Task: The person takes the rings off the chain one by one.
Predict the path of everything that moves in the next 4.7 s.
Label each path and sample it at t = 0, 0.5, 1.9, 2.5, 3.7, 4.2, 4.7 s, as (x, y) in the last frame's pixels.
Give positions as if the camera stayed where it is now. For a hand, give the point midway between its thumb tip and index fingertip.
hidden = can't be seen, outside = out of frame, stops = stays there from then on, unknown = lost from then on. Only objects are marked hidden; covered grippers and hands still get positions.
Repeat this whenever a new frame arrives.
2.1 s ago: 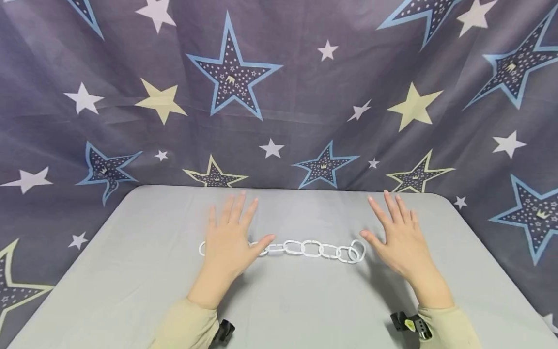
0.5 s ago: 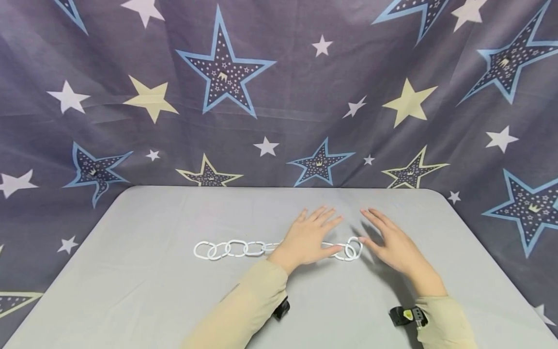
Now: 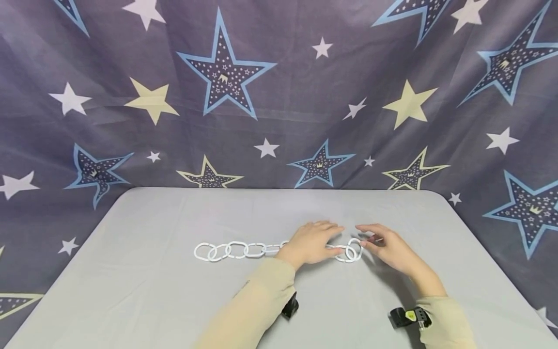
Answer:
white plastic ring: (354, 248) (354, 248) (354, 244) (353, 243) (350, 243) (352, 242) (360, 236)
white plastic ring: (345, 254) (345, 254) (343, 245) (341, 240) (337, 236) stops
left hand: (337, 237) (337, 245) (332, 239) (329, 236) (325, 233) (324, 229) (325, 228)

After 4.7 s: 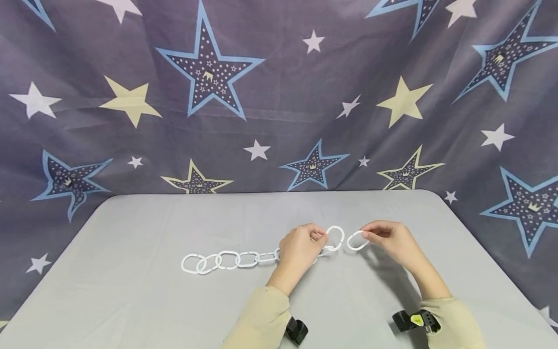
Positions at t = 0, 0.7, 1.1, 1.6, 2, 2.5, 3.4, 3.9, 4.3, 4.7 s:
white plastic ring: (358, 240) (379, 235) (388, 240) (388, 244) stops
white plastic ring: (335, 238) (336, 240) (337, 240) (337, 240) (337, 240) (337, 240) (332, 237) (328, 233) stops
white plastic ring: (328, 251) (328, 252) (327, 254) (328, 253) (327, 253) (327, 253) (322, 251) (319, 247) stops
right hand: (356, 232) (380, 227) (387, 233) (388, 238) (390, 235) (381, 228) (343, 238) (326, 245) (319, 245) (317, 244)

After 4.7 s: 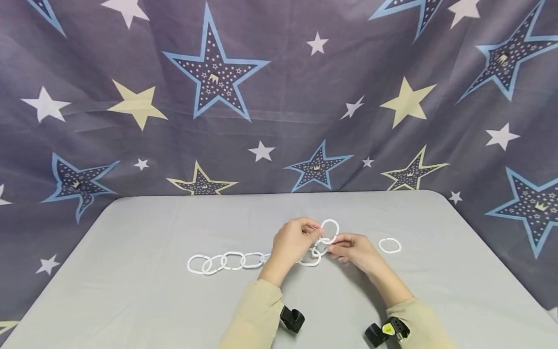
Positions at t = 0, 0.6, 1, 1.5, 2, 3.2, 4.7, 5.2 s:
white plastic ring chain: (253, 260) (250, 260) (248, 260) (246, 260) (246, 261) (243, 260) (235, 259) (272, 259)
white plastic ring: (330, 231) (323, 234) (317, 234) (314, 238) (313, 238) (305, 229) (322, 230) (322, 231)
left hand: (317, 228) (310, 230) (306, 229) (304, 232) (302, 232) (294, 224) (315, 223) (309, 221)

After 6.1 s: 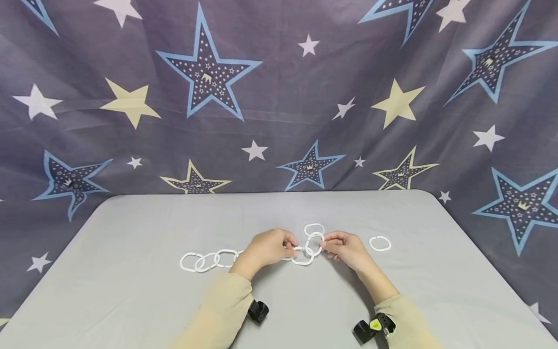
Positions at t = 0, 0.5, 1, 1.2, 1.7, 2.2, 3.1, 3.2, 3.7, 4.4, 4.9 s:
white plastic ring: (315, 244) (314, 245) (312, 238) (307, 241) (305, 236) (308, 238) (308, 238) (308, 237) (318, 234) (343, 236) (356, 243)
right hand: (315, 242) (315, 242) (312, 233) (306, 235) (303, 229) (306, 231) (308, 230) (309, 231) (321, 230) (345, 236) (357, 243)

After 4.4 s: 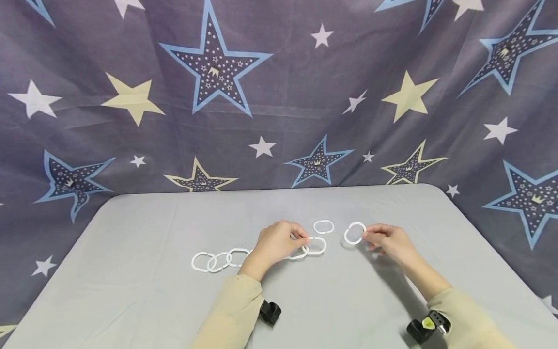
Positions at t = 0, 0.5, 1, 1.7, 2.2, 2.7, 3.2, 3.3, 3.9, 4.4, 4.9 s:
white plastic ring chain: (243, 256) (242, 256) (242, 256) (242, 256) (243, 256) (242, 256) (242, 255) (241, 256) (241, 255) (241, 256) (257, 260)
white plastic ring: (355, 233) (368, 240) (371, 246) stops
left hand: (305, 239) (304, 239) (304, 239) (303, 238) (304, 238) (303, 236) (303, 235) (302, 235) (302, 234) (300, 234) (291, 230)
right hand: (356, 233) (368, 240) (373, 251) (373, 255) (372, 244) (355, 239) (332, 235) (327, 234) (312, 231) (310, 236) (310, 237)

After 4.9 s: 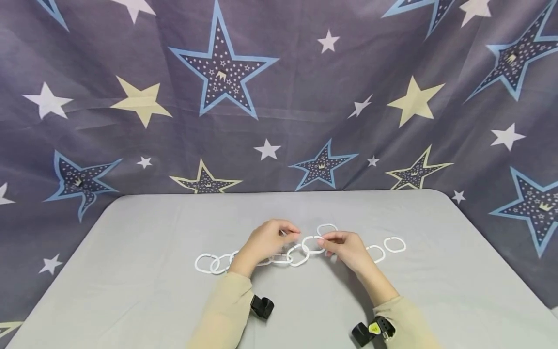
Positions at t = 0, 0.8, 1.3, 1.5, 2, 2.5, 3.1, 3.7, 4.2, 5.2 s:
white plastic ring: (313, 244) (315, 242) (315, 243) (317, 243) (318, 241) (310, 240) (304, 240) (304, 242) (304, 243) (322, 238)
left hand: (294, 233) (287, 249) (288, 246) (289, 245) (290, 241) stops
right hand: (314, 240) (315, 238) (315, 238) (316, 237) (317, 233) (309, 231) (299, 231) (297, 232) (298, 233) (319, 229)

